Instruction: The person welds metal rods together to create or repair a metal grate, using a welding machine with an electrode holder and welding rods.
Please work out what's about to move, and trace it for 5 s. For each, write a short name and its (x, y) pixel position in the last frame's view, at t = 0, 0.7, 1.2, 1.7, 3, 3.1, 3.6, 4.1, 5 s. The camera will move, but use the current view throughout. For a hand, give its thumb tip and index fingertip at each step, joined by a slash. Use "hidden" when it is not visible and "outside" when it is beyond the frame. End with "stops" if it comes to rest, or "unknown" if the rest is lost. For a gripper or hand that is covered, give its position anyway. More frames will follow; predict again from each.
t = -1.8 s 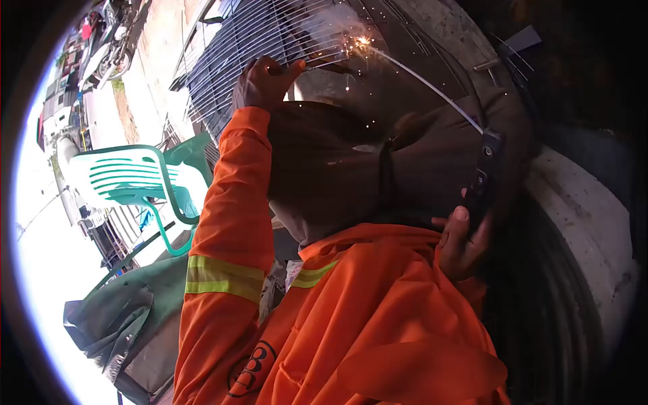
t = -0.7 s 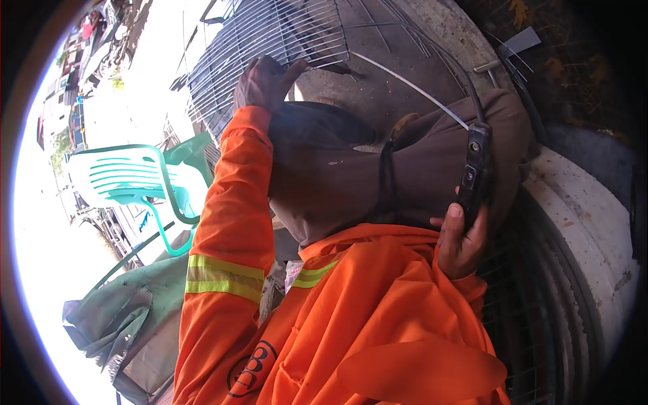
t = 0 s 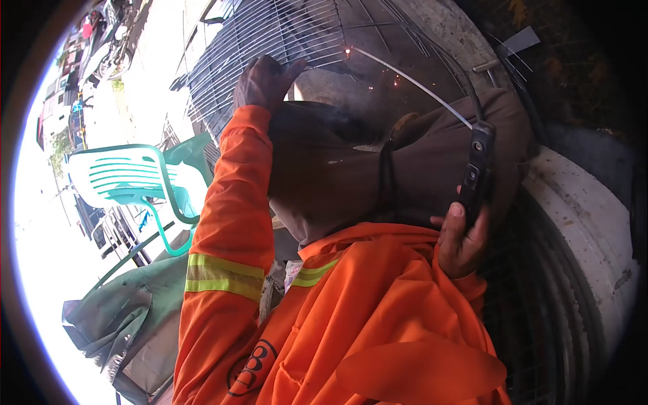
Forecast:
metal wire grate: (268, 43) (268, 44) (270, 45) (270, 45) (270, 45) (266, 47) (237, 68) (223, 74) (253, 56)
black electrode holder with welding rod: (478, 165) (473, 168) (473, 168) (484, 171) (490, 172) (497, 172) (538, 177) (556, 111) hidden
left hand: (306, 67)/(275, 71) (303, 66)/(276, 76) (300, 64)/(276, 73) (284, 63)/(275, 71) (281, 65)/(275, 73) (281, 67)/(276, 73) (284, 85)/(280, 85) (274, 85)/(274, 83) (243, 61)/(237, 57)
right hand: (459, 205)/(463, 185) (454, 207)/(458, 190) (453, 208)/(460, 188) (462, 213)/(464, 192) (468, 212)/(468, 191) (473, 213)/(471, 191) (521, 199)/(510, 177) (564, 120)/(549, 111) unknown

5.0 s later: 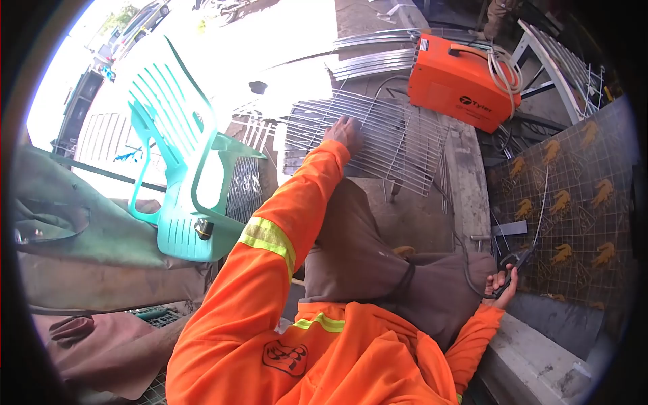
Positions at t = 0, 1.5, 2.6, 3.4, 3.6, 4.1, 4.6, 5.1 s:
metal wire grate: (367, 137) (373, 136) (369, 136) (368, 136) (367, 137) (365, 133) (366, 129) (364, 123)
left hand: (360, 134)/(354, 126) (326, 117)/(320, 115) (338, 159)/(337, 157) (326, 154)/(326, 158) (328, 156)/(326, 164) (324, 154)/(324, 152) (315, 135)/(320, 140) (312, 121)/(316, 123)

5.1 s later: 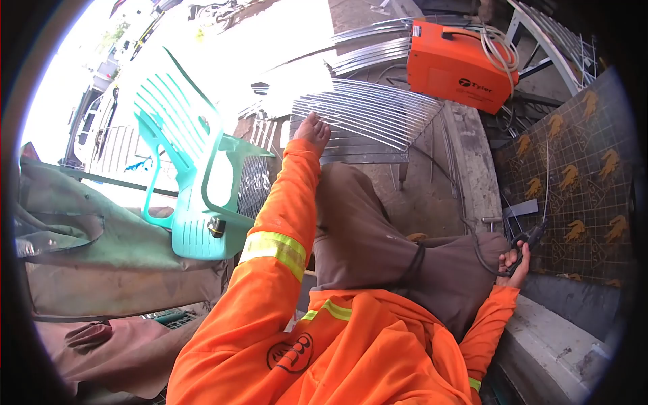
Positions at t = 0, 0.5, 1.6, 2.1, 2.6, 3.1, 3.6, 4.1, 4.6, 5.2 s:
metal wire grate: (364, 111) (364, 113) (366, 118) (362, 105) (282, 28) (269, 50) (332, 85) (348, 97) (337, 84) (341, 108)
left hand: (313, 114)/(318, 116) (318, 111)/(331, 112) (319, 110)/(326, 111) (308, 80)/(319, 80) outside outside/(249, 7) (282, 53)/(288, 65) (310, 67)/(309, 78) (280, 54)/(281, 63) (301, 72)/(302, 77)

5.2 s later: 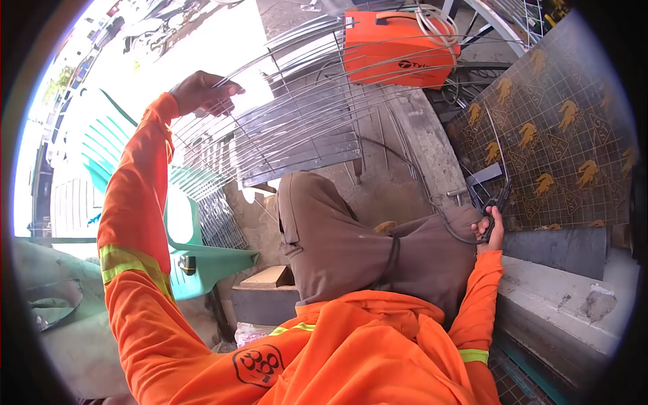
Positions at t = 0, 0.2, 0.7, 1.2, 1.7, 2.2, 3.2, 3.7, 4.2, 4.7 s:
metal wire grate: (283, 116) (282, 112) (296, 127) (301, 123) (302, 121) (280, 131) (286, 133) (289, 138) (287, 141) (281, 151)
black electrode holder with welding rod: (496, 205) (497, 202) (495, 209) (500, 211) (500, 211) (497, 210) (488, 206) (486, 192) (487, 192) (482, 184)
left hand: (236, 89)/(237, 95) (238, 82)/(237, 89) (282, 94)/(274, 90) (318, 120)/(314, 111) (289, 140)/(291, 139) (257, 218)/(261, 215) (249, 182)/(256, 180) (255, 186)/(261, 183) (255, 193)/(262, 189) (243, 206)/(248, 202)
right hand: (496, 207)/(489, 208) (495, 206)/(489, 207) (495, 210)/(487, 214) (496, 215)/(488, 213) (496, 214)/(488, 213) (495, 209)/(488, 211) (490, 205)/(484, 207) (485, 196)/(479, 200) (484, 196)/(479, 199) (479, 190)/(472, 192)

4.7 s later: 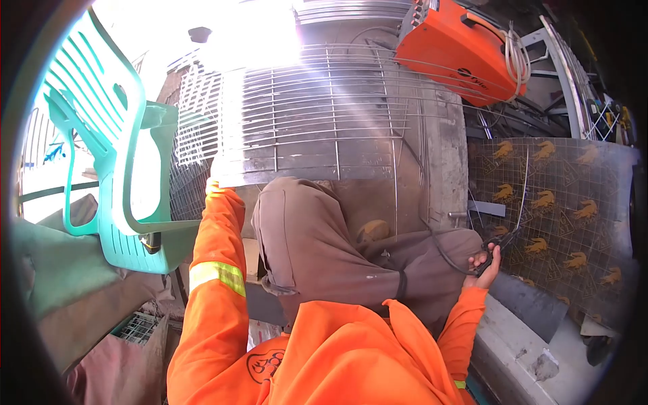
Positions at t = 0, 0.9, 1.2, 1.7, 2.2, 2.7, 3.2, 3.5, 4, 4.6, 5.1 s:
metal wire grate: (289, 109) (325, 119) (321, 123) (323, 131) (321, 135) (320, 133) (310, 119) (307, 124) (310, 120) stops
black electrode holder with welding rod: (503, 243) (502, 255) (503, 252) (523, 286) (524, 304) (511, 306) (501, 304) (500, 298) (500, 298) (499, 295) (473, 293)
left hand: (225, 166)/(232, 162) (396, 223)/(380, 221) (403, 219)/(394, 220) (394, 238)/(384, 240) (391, 244)/(380, 243) (381, 243)/(366, 239) (365, 192)/(355, 161) (378, 186)/(364, 151) (384, 184)/(366, 149) (380, 184)/(366, 152) (378, 184)/(363, 151)
right hand: (499, 247)/(491, 245) (500, 253)/(491, 246) (499, 251)/(490, 245) (513, 279)/(512, 270) (502, 313)/(504, 297) (488, 317)/(490, 304) (477, 314)/(480, 302) (479, 309)/(481, 297) (478, 309)/(480, 297) (473, 311)/(476, 299) (451, 311)/(459, 292)

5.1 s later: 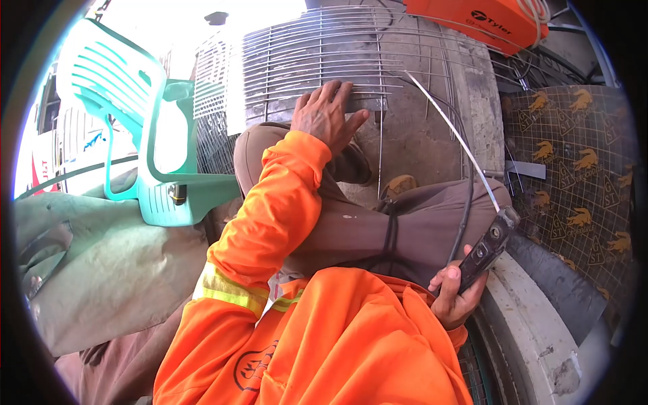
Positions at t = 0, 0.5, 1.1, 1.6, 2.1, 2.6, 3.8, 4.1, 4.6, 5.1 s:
metal wire grate: (299, 63) (300, 59) (302, 57) (301, 58) (300, 59) (300, 57) (303, 62) (305, 58) (308, 53) (327, 49)
black electrode holder with welding rod: (486, 248) (463, 244) (458, 241) (430, 225) (431, 225) (425, 222) (479, 214) (460, 170) (455, 154) (466, 157)
right hand: (454, 267)/(468, 246) (436, 265)/(451, 245) (429, 259)/(443, 241) (406, 250)/(423, 240) (405, 250)/(423, 239) (405, 245)/(421, 238) (450, 236)/(447, 225) (449, 178)/(437, 175) (444, 170)/(432, 169) (451, 176)/(443, 181)

